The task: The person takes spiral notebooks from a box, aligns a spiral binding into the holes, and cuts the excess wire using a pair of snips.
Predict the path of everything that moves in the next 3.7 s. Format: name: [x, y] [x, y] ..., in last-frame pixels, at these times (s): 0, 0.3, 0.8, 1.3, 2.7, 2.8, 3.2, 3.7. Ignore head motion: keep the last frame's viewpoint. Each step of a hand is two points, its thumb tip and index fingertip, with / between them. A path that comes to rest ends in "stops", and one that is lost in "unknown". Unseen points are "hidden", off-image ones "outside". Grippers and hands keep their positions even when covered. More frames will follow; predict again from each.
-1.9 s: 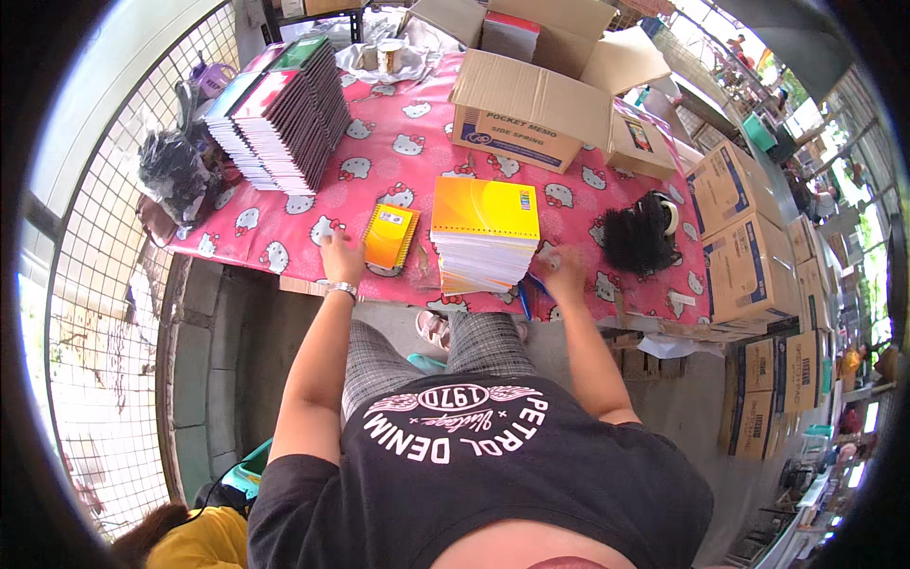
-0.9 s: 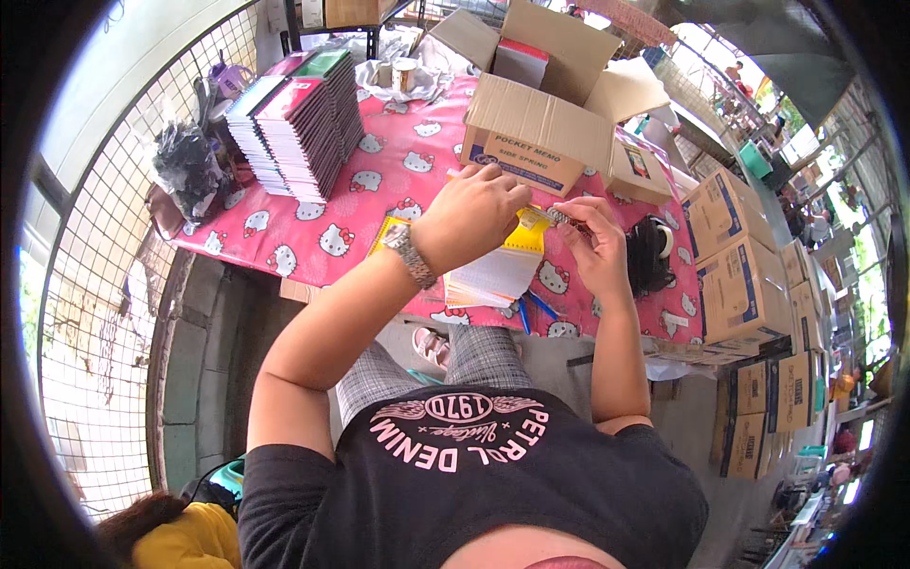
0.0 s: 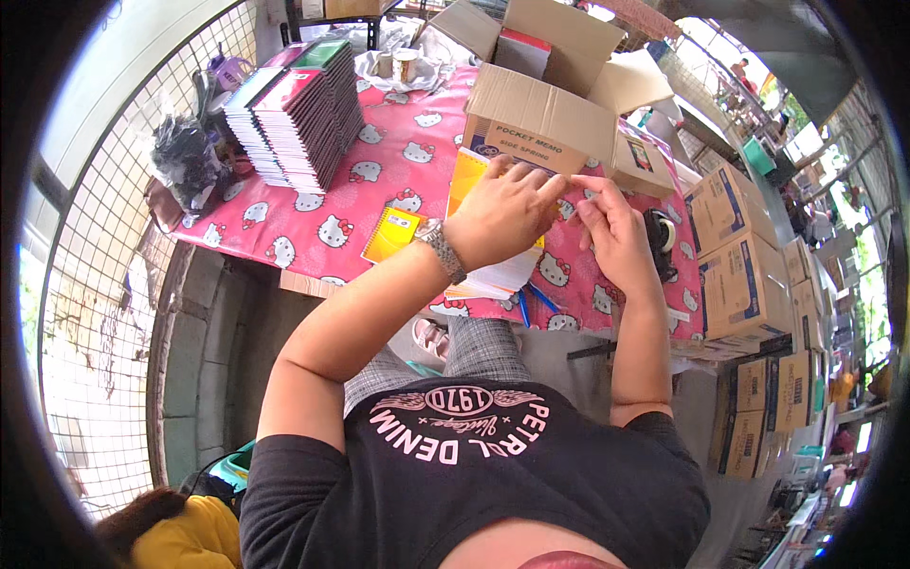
blue-handled snips: [530, 300] [530, 300] [530, 300] [530, 300] [530, 300] [530, 300] [530, 300] [577, 268]
dark green rubber pad: hidden hidden hidden [576, 209] [536, 171] [533, 165] [553, 251] [556, 254]
yellow pocket notebook: [486, 192] [474, 191] [496, 191] [518, 202] [509, 210] [508, 209] [511, 183] [522, 184]
black spiral wire coil: [572, 199] [572, 219] [585, 229] [601, 241] [530, 188] [529, 189] [514, 157] [534, 161]
left hand: [554, 213]/[559, 189] [545, 213]/[544, 196] [556, 219]/[551, 204] [550, 223]/[542, 184] [512, 197]/[497, 167] [511, 196]/[496, 169] [494, 166]/[486, 157] [498, 170]/[489, 163]
right hand: [575, 213]/[576, 183] [575, 171]/[564, 165] [526, 242]/[533, 225] [634, 206]/[580, 170] [571, 187]/[518, 163] [568, 186]/[518, 157] [544, 259]/[559, 242] [566, 268]/[583, 252]

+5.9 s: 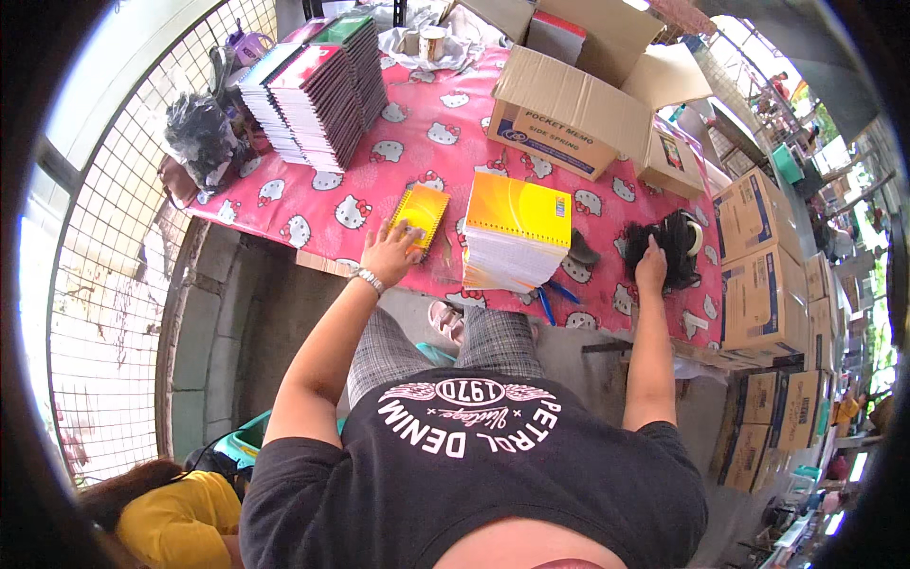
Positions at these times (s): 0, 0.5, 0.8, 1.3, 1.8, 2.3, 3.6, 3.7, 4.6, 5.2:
blue-handled snips: [552, 296] [552, 296] [552, 296] [552, 296] [552, 296] [552, 296] [552, 296] [552, 296] [542, 288] [530, 222]
dark green rubber pad: [582, 250] [582, 250] [582, 250] [582, 250] [582, 250] [582, 250] [611, 186] [576, 177] [580, 248] [580, 248]
yellow pocket notebook: [519, 211] [521, 210] [539, 216] [545, 193] [539, 194] [520, 192] [544, 213] [546, 213] [546, 188] [555, 192]
black spiral wire coil: [397, 211] [435, 227] hidden hidden hidden hidden hidden hidden hidden hidden
black spiral wire coil: hidden hidden [601, 216] [606, 209] [610, 218] [619, 256] [597, 218] [574, 198] [558, 164] [561, 168]
left hand: [417, 252]/[418, 233] [515, 252]/[532, 232] [533, 204]/[547, 192] [565, 199]/[561, 179] [572, 208]/[577, 187] [578, 217]/[580, 197] [531, 189]/[530, 160] [534, 196]/[529, 168] [520, 168]/[516, 152] [519, 182]/[515, 171]
right hand: [645, 245]/[649, 235] [611, 206]/[613, 182] [592, 221]/[593, 197] [595, 219]/[594, 196] [596, 220]/[597, 194] [622, 186]/[598, 183] [653, 195]/[613, 154] [587, 195]/[562, 161] [533, 295]/[555, 269] [525, 252]/[556, 205]

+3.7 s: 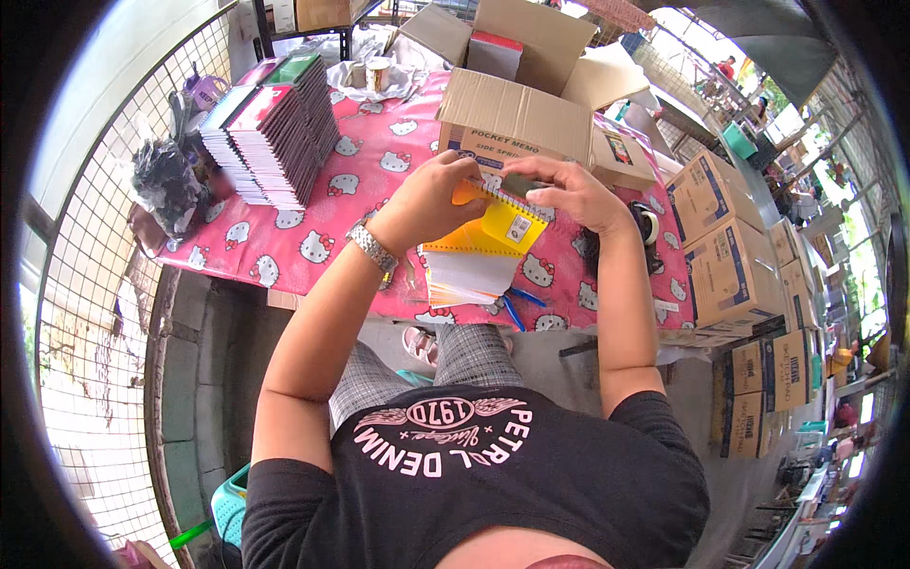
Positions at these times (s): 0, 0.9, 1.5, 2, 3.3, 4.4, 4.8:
blue-handled snips: [516, 303] [509, 298] [484, 233] [490, 245] [517, 304] stops
dark green rubber pad: [523, 185] [537, 252] stops
yellow pocket notebook: [495, 220] [495, 198] [503, 201] [504, 187] [376, 241] stops
yellow pocket notebook: hidden [470, 234] [470, 234] [470, 234] [504, 219] [492, 195] [487, 195]
black spiral wire coil: [519, 203] [503, 174] [505, 177] [505, 178] [360, 240] stops
left hand: [484, 208]/[477, 183] [468, 183]/[463, 169] [469, 196]/[464, 187] [463, 208]/[461, 195] [481, 260]/[489, 243] [512, 206]/[508, 187] [510, 219]/[514, 199]
right hand: [534, 199]/[507, 172] [500, 306]/[518, 278] [481, 261]/[504, 213] [485, 264]/[494, 225] [590, 245]/[590, 242] [539, 230]/[537, 207] [540, 213]/[528, 202]

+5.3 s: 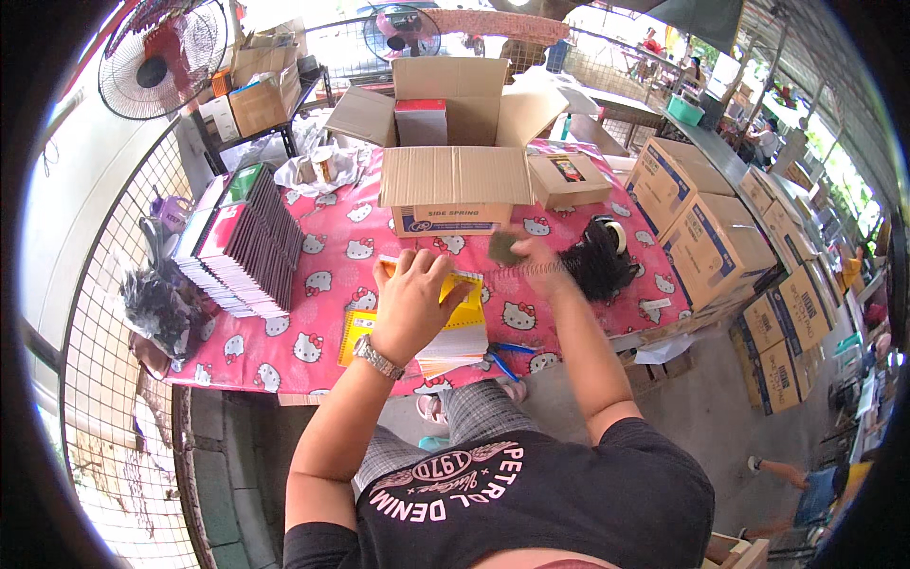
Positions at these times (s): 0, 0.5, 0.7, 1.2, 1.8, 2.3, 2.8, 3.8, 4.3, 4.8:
blue-handled snips: [503, 356] [503, 356] [503, 356] [503, 356] [503, 356] [502, 301] [442, 312] [515, 354] stops
dark green rubber pad: [505, 248] [512, 251] [513, 251] [470, 250] [511, 301] hidden hidden [516, 299] stops
yellow pocket notebook: [432, 287] [456, 300] [455, 299] [452, 295] [442, 277] [447, 285] [424, 252] [387, 316] stops
yellow pocket notebook: hidden hidden hidden hidden [444, 307] [444, 307] [444, 307] [444, 307] [457, 301] [425, 277]
black spiral wire coil: [519, 270] [500, 287] [498, 285] [482, 270] [456, 246] [458, 252] [438, 229] hidden hidden hidden
left hand: [465, 286]/[447, 268] [476, 292]/[456, 268] [477, 292]/[455, 268] [449, 278]/[431, 256] [420, 261]/[416, 256] [423, 271]/[419, 268] [404, 276]/[402, 267] [387, 268]/[386, 248] [454, 302]/[463, 290] [479, 265]/[459, 260]
right hand: [518, 246]/[497, 233] [521, 262]/[481, 248] [547, 247]/[497, 234] [498, 260]/[461, 242] [498, 321]/[511, 300] [497, 312]/[513, 276] [446, 320]/[433, 302] [575, 287]/[578, 283] [578, 270]/[576, 254] [505, 261]/[501, 244]

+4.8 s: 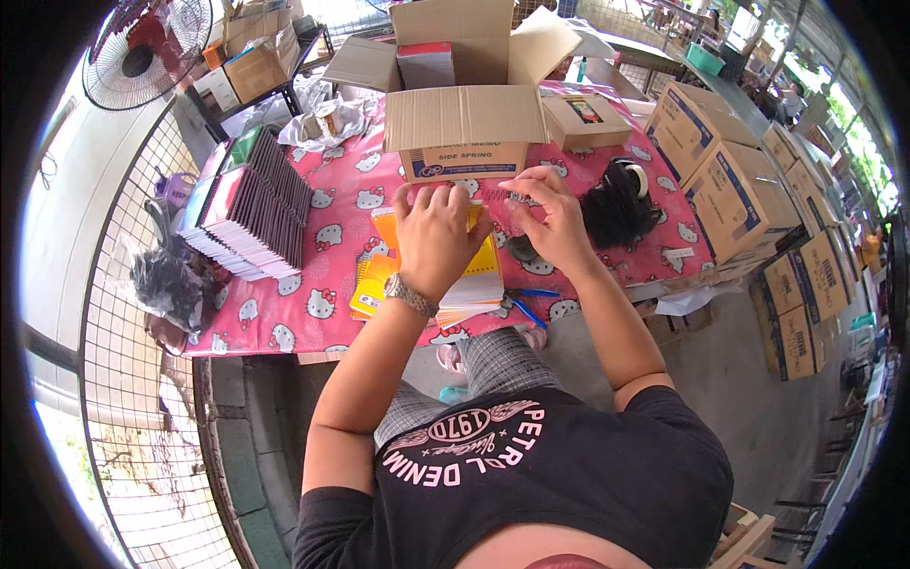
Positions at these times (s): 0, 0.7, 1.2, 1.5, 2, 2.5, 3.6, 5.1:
dark green rubber pad: [522, 248] [517, 245] [516, 244] [502, 193] [517, 210] [479, 204] [520, 251] [520, 251]
yellow pocket notebook: [427, 225] [436, 233] [453, 235] [442, 246] [457, 252] [465, 247] [467, 211] [386, 292]
black spiral wire coil: [505, 196] [512, 221] [531, 231] [516, 239] [499, 241] [476, 224] [458, 193] [351, 283]
left hand: [484, 209]/[462, 205] [479, 226]/[471, 207] [474, 227]/[471, 212] [453, 245]/[435, 223] [476, 249]/[456, 220] [461, 234]/[443, 216] [435, 217]/[424, 197] [347, 298]/[338, 295]
right hand: [512, 204]/[506, 186] [505, 214]/[497, 191] [505, 239]/[524, 217] [499, 195]/[474, 188] [502, 221]/[475, 214] [483, 213]/[464, 208] [514, 315]/[522, 288] [523, 281]/[527, 267]

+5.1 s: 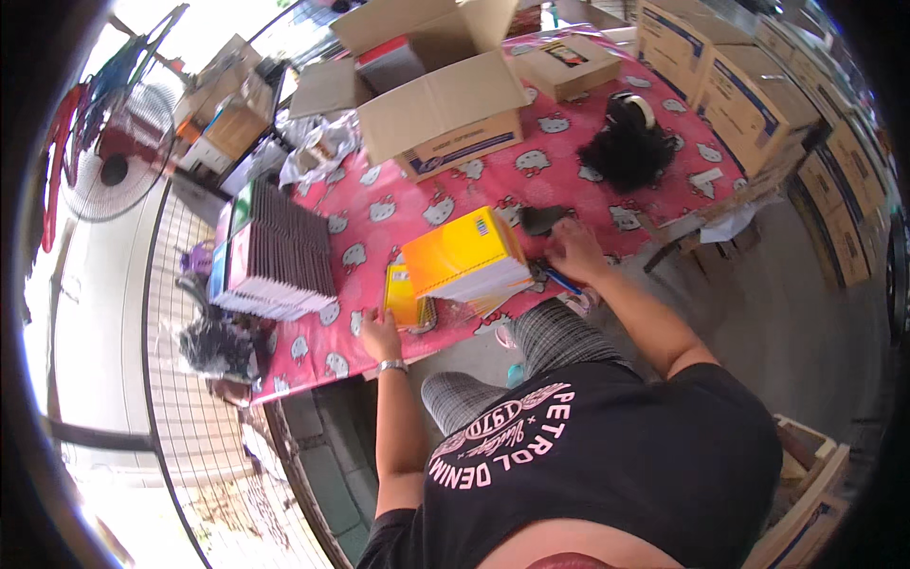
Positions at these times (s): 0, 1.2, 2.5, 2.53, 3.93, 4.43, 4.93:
blue-handled snips: [557, 277] [557, 277] [557, 277] [557, 277] [557, 277] [557, 277] [475, 247]
dark green rubber pad: [542, 219] hidden hidden hidden [453, 181] [556, 207] [556, 207]
yellow pocket notebook: [454, 250] [452, 234] [433, 248] [430, 252] [463, 237] [453, 209] [453, 206]
black spiral wire coil: hidden [510, 195] [527, 221] [523, 224] [450, 215] [442, 184] [445, 182]
left hand: [386, 310]/[377, 309] [461, 216]/[453, 208] [464, 228]/[444, 215] [465, 228]/[442, 215] [434, 228]/[416, 219] [411, 216]/[407, 211] [415, 220]/[414, 214]
right hand: [553, 247]/[554, 232] [502, 201]/[491, 186] [509, 217]/[525, 198] [504, 210]/[517, 194] [437, 181]/[412, 188] [539, 251]/[541, 221] [479, 249]/[473, 212]

